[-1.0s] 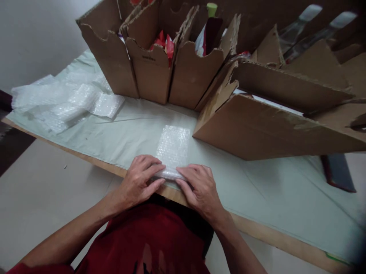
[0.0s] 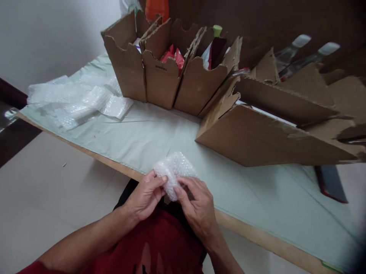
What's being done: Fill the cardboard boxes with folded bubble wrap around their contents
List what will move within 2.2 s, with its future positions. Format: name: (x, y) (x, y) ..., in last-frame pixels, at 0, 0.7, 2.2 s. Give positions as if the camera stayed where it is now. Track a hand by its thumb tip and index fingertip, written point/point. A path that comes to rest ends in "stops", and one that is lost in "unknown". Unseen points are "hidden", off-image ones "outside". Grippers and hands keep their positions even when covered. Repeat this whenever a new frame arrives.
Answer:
bubble wrap sheet: (174, 172) (169, 168) (353, 130)
left hand: (170, 174)/(171, 169) (170, 172)/(172, 166) (185, 194)/(195, 192)
right hand: (180, 183)/(178, 178) (169, 189)/(173, 170) outside/(362, 127)

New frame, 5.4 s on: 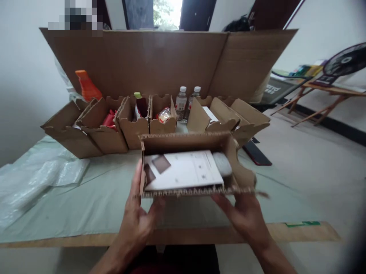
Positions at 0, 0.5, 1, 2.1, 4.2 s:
cardboard box with white carton: (192, 167) (189, 169) (205, 171) (208, 153) (182, 112)
cardboard box with rice cracker bag: (163, 114) (163, 114) (163, 114) (163, 114) (208, 173)
left hand: (151, 186)/(134, 161) (163, 182)/(148, 157) (169, 172)/(167, 162) (198, 184)/(186, 158) (167, 186)/(159, 165)
right hand: (198, 183)/(202, 160) (205, 187)/(206, 178) unknown

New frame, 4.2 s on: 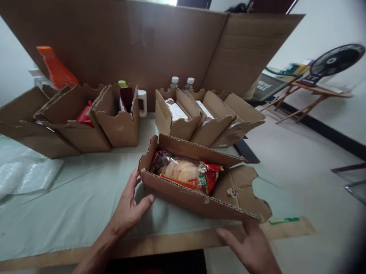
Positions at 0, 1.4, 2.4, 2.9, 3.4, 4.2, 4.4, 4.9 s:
cardboard box with rice cracker bag: (197, 181) (155, 149) (168, 140) (165, 138) stops
bubble wrap sheet: hidden hidden hidden outside (49, 166) (130, 194) (126, 200) (125, 212)
left hand: (152, 193)/(145, 168) (127, 170)/(125, 159) (128, 169)/(123, 153) (2, 190)/(10, 199) (44, 186)/(45, 186) (110, 218)/(114, 198) (75, 222)/(80, 200) (83, 210)/(84, 210)
right hand: (220, 220)/(224, 199) (190, 124)/(189, 127) (181, 183)/(182, 174) unknown

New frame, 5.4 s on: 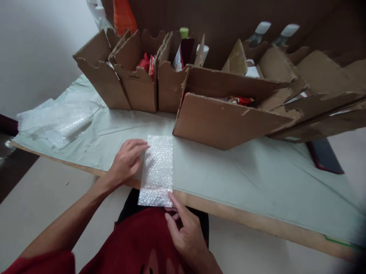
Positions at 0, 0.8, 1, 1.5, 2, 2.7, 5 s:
cardboard box with rice cracker bag: (232, 110) (232, 110) (232, 110) (232, 110) (232, 110) (232, 110) (199, 139)
bubble wrap sheet: (157, 171) (155, 163) (151, 162) (149, 162) (151, 160) (150, 171) (255, 167)
left hand: (139, 158)/(153, 149) (143, 178)/(143, 162) (143, 185)/(145, 171) (144, 187)/(147, 183) (144, 174)/(146, 167) (146, 175)/(149, 169) (167, 154)/(162, 152)
right hand: (170, 214)/(166, 192) (163, 188)/(156, 183) (164, 183)/(155, 181) (162, 181)/(153, 181) (158, 178)/(154, 176) (160, 173)/(157, 169) (238, 163)/(232, 152)

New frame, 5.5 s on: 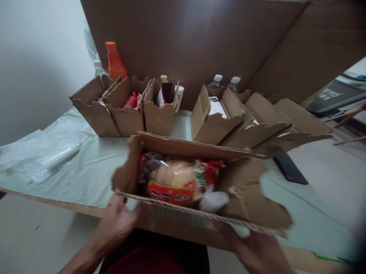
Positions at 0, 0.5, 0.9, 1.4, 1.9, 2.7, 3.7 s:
cardboard box with rice cracker bag: (192, 184) (211, 160) (209, 147) (200, 135) (191, 120) (194, 106) (194, 106)
cardboard box with maroon and white pouch: (160, 108) (160, 108) (160, 108) (160, 108) (160, 108) (160, 108) (193, 188)
left hand: (154, 195)/(148, 176) (176, 153)/(169, 133) (199, 187)/(189, 156) (180, 169)/(178, 147) (178, 161)/(168, 140) (170, 156)/(166, 147) (150, 195)/(144, 178)

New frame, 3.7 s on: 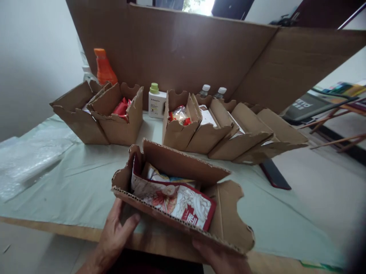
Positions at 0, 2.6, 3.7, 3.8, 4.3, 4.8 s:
cardboard box with maroon and white pouch: (180, 199) (197, 163) stops
large bubble wrap sheet: hidden (121, 172) (174, 211) (172, 212) (178, 226) (174, 232)
left hand: (135, 209)/(130, 189) (91, 190)/(99, 193) (141, 204)/(148, 194) (141, 204)/(149, 189) (142, 199)/(140, 203) (129, 225)/(132, 228)
right hand: (196, 234)/(198, 205) (186, 228)/(193, 205) (197, 207)/(197, 204) (200, 210)/(199, 211) (223, 240)/(219, 228) (213, 256)/(208, 251)

